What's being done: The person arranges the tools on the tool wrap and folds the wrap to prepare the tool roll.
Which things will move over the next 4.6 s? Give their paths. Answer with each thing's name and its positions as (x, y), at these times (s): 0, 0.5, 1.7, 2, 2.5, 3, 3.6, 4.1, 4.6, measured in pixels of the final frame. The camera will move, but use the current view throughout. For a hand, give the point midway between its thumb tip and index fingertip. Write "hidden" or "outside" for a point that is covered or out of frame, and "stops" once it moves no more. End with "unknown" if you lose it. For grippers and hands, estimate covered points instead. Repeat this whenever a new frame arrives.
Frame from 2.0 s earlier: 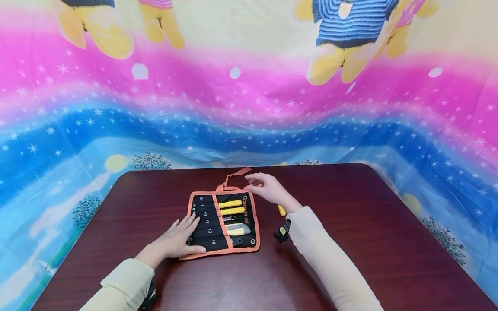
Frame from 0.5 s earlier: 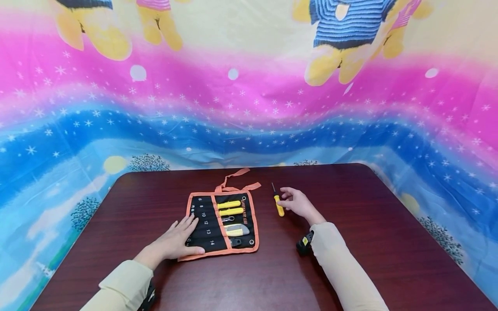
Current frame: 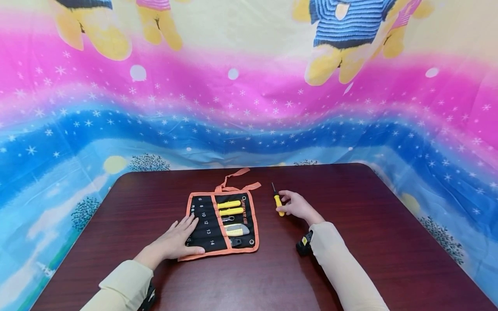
yellow-handled screwdriver: (278, 201) (277, 201) (262, 192) (254, 192) (244, 197) (238, 198) (239, 198) (235, 198) (228, 198)
right hand: (280, 201) (280, 203) (274, 197) (265, 197) (255, 199) (249, 199) (249, 197) (245, 196) (238, 197)

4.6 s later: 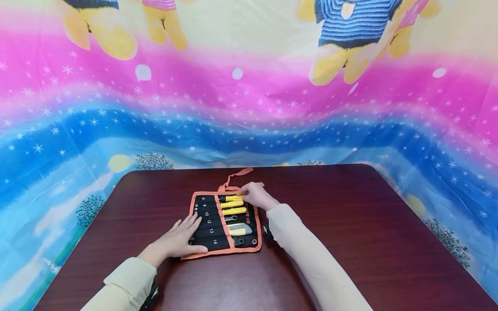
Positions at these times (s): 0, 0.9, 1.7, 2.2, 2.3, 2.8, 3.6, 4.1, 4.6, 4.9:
black tool wrap with orange trim: (225, 223) (225, 223) (225, 223) (225, 223) (225, 223) (223, 224) (224, 215) stops
right hand: (241, 196) (236, 198) (245, 205) (254, 246) (255, 249) (257, 246) (256, 216) (254, 204) (250, 207) (248, 204)

